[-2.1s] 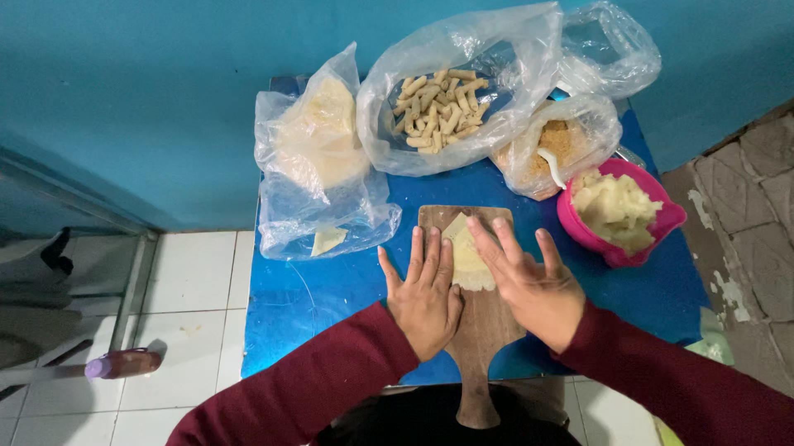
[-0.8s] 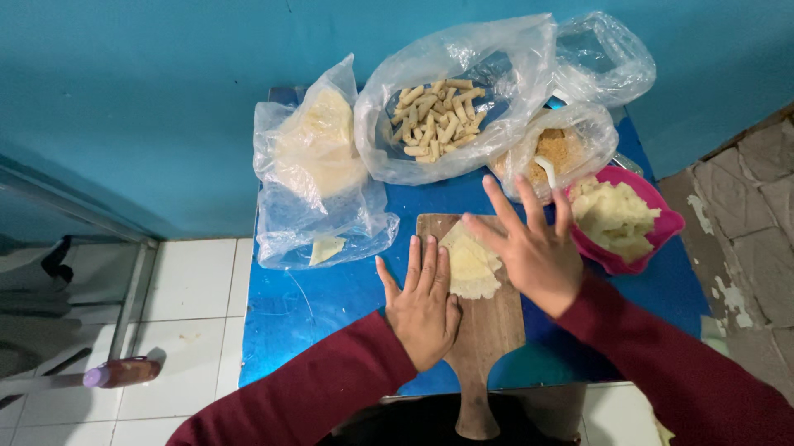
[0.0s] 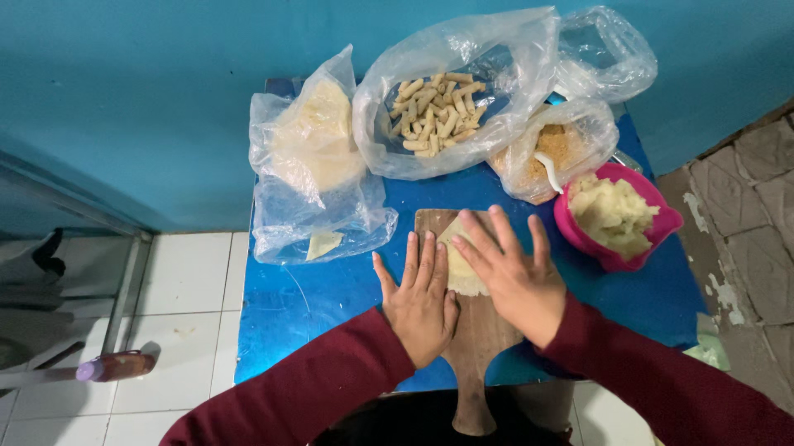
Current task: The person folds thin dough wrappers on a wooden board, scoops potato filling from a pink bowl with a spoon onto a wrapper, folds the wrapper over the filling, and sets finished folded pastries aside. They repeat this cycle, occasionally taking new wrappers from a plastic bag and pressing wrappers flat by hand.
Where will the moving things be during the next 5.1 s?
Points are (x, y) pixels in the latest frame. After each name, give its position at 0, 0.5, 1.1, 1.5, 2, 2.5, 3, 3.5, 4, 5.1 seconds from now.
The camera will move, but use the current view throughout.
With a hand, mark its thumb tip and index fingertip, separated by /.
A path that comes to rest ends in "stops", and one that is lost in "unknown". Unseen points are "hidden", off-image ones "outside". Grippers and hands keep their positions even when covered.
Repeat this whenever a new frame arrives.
white plastic spoon: (548, 168) (548, 168) (548, 168) (551, 167) (568, 146) (575, 152) (575, 154) (569, 157) (575, 166) (569, 175)
left hand: (451, 297)/(440, 243) (454, 297)/(441, 242) (451, 296)/(438, 243) (447, 290)/(436, 239) (444, 290)/(432, 239) (443, 289)/(430, 240) (451, 287)/(436, 259) (442, 281)/(427, 269) (443, 276)/(430, 267) (441, 270)/(436, 266)
right hand: (494, 266)/(460, 236) (505, 271)/(464, 239) (531, 290)/(482, 277) (553, 186)/(551, 158) (590, 134)/(587, 132) (602, 137)/(600, 137) (614, 135)/(604, 133) (600, 140)/(592, 140) (628, 153)/(616, 154) (589, 213)/(588, 205)

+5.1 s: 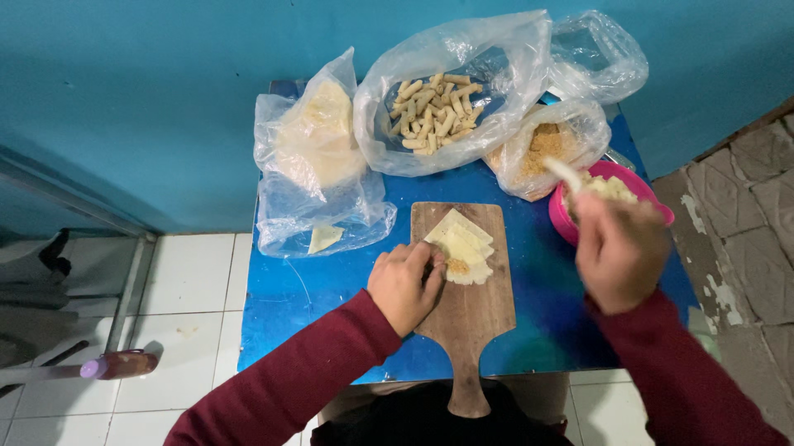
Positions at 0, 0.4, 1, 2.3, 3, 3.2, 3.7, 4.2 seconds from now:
white plastic spoon: (564, 173) (544, 169) stops
thin dough wrapper: (462, 254) (466, 256) (463, 258) (457, 242) (459, 242) (458, 239) (458, 237) (456, 230)
left hand: (439, 267)/(434, 263) (451, 270)/(452, 248) (453, 271)/(459, 243) (450, 253)/(448, 249) (457, 262)/(449, 255) (451, 255)/(446, 250) (447, 252)/(445, 246) (446, 244)/(443, 240)
right hand: (584, 211)/(583, 202) (528, 227)/(536, 205) (482, 267)/(487, 258) (469, 258)/(467, 250) (466, 258)/(466, 253) (468, 252)/(467, 246) (468, 252)/(466, 247) (464, 245)/(462, 238)

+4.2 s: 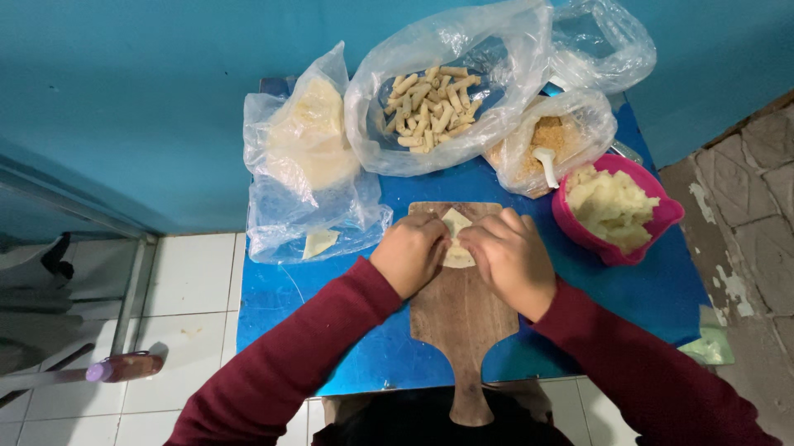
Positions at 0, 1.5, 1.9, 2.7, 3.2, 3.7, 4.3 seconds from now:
pink bowl of mashed potato: (614, 211) (607, 208) (611, 214) (619, 229) stops
torn scrap of dough wrapper: (318, 242) hidden hidden (419, 270) (457, 225) stops
left hand: (447, 243)/(443, 239) (413, 122)/(417, 81) (347, 216)/(345, 219) (408, 278)/(417, 239) (457, 237)/(454, 211) (451, 230)/(448, 217) (451, 237)/(446, 201)
right hand: (464, 244)/(462, 237) (642, 164)/(638, 161) (650, 187)/(648, 184) (595, 169)/(593, 154) (472, 219)/(461, 209) (462, 228)/(454, 218) (460, 240)/(454, 209)

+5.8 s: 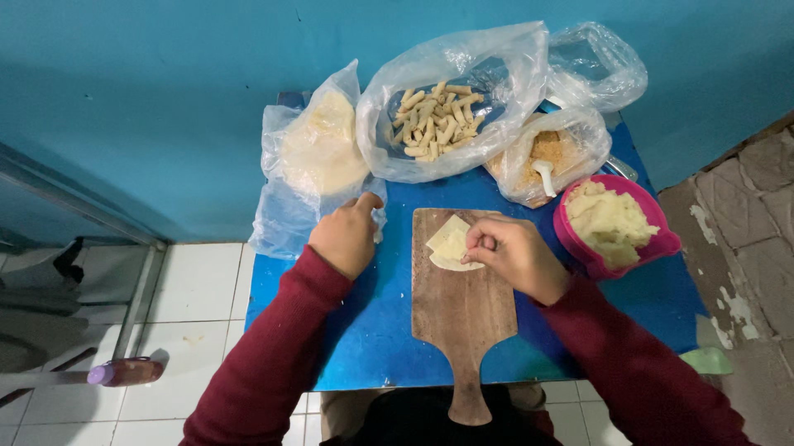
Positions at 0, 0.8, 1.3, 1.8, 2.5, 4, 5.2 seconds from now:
white plastic spoon: (545, 176) (545, 176) (545, 176) (545, 176) (545, 176) (545, 176) (556, 146)
left hand: (374, 226)/(376, 205) (445, 255)/(444, 254) (453, 253)/(445, 252) (445, 252)/(442, 248) (440, 249)/(432, 240) (434, 246)/(439, 239) (438, 250)/(428, 243)
right hand: (467, 254)/(474, 244) (468, 256)/(471, 250) (475, 249)/(478, 247) (471, 249)/(474, 235) (454, 251)/(449, 238) (487, 252)/(471, 248) (549, 142)/(552, 137)

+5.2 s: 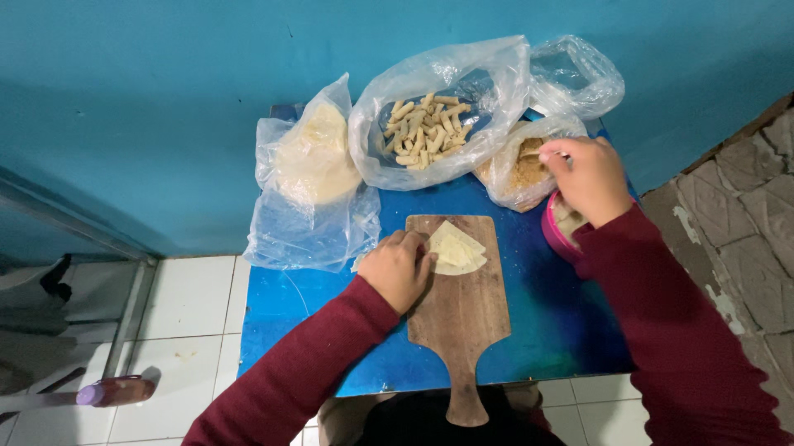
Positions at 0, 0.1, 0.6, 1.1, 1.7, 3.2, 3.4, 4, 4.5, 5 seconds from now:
white plastic spoon: (541, 152) (545, 151) (563, 157) (556, 163) (493, 234) (517, 171) stops
left hand: (431, 256)/(421, 249) (432, 258)/(420, 252) (434, 259)/(424, 256) (437, 254)/(426, 250) (430, 252)/(425, 237) (451, 257)/(456, 228) (450, 259)/(455, 228) (447, 265)/(452, 254) (445, 267)/(450, 258) (451, 258)/(445, 253)
right hand: (535, 148)/(537, 144) (538, 141)/(541, 139) (572, 133)/(562, 136) (580, 135)/(571, 137) (528, 221)/(513, 223) (480, 265)/(484, 256) (475, 262)/(481, 255) (478, 251)/(478, 238) (476, 255)/(472, 244) (470, 257)/(470, 249)

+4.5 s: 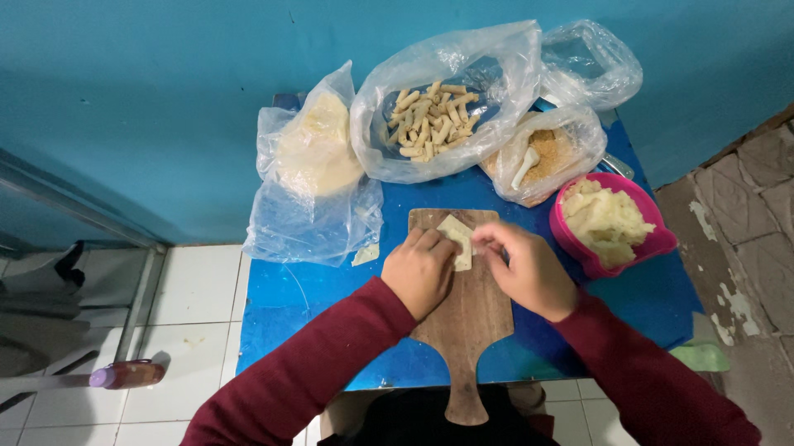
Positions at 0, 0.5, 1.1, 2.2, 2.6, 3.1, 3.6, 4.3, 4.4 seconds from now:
thin dough wrapper: (460, 244) (461, 237) (459, 238) (457, 234) (457, 232) (455, 229) (456, 224) (455, 221) (453, 228)
left hand: (449, 261)/(455, 252) (455, 252)/(450, 247) (446, 247)/(448, 242) (452, 248)/(447, 241) (445, 237)/(444, 233) (445, 237)/(447, 231) (443, 236)/(445, 229) (448, 237)/(448, 207) (449, 231)/(453, 215)
right hand: (481, 250)/(477, 238) (475, 251)/(476, 243) (468, 247)/(475, 236) (467, 244)/(468, 240) (462, 239)/(467, 229) (465, 235)/(466, 230) (464, 231)/(463, 226) (471, 219)/(469, 202) (463, 227)/(460, 210)

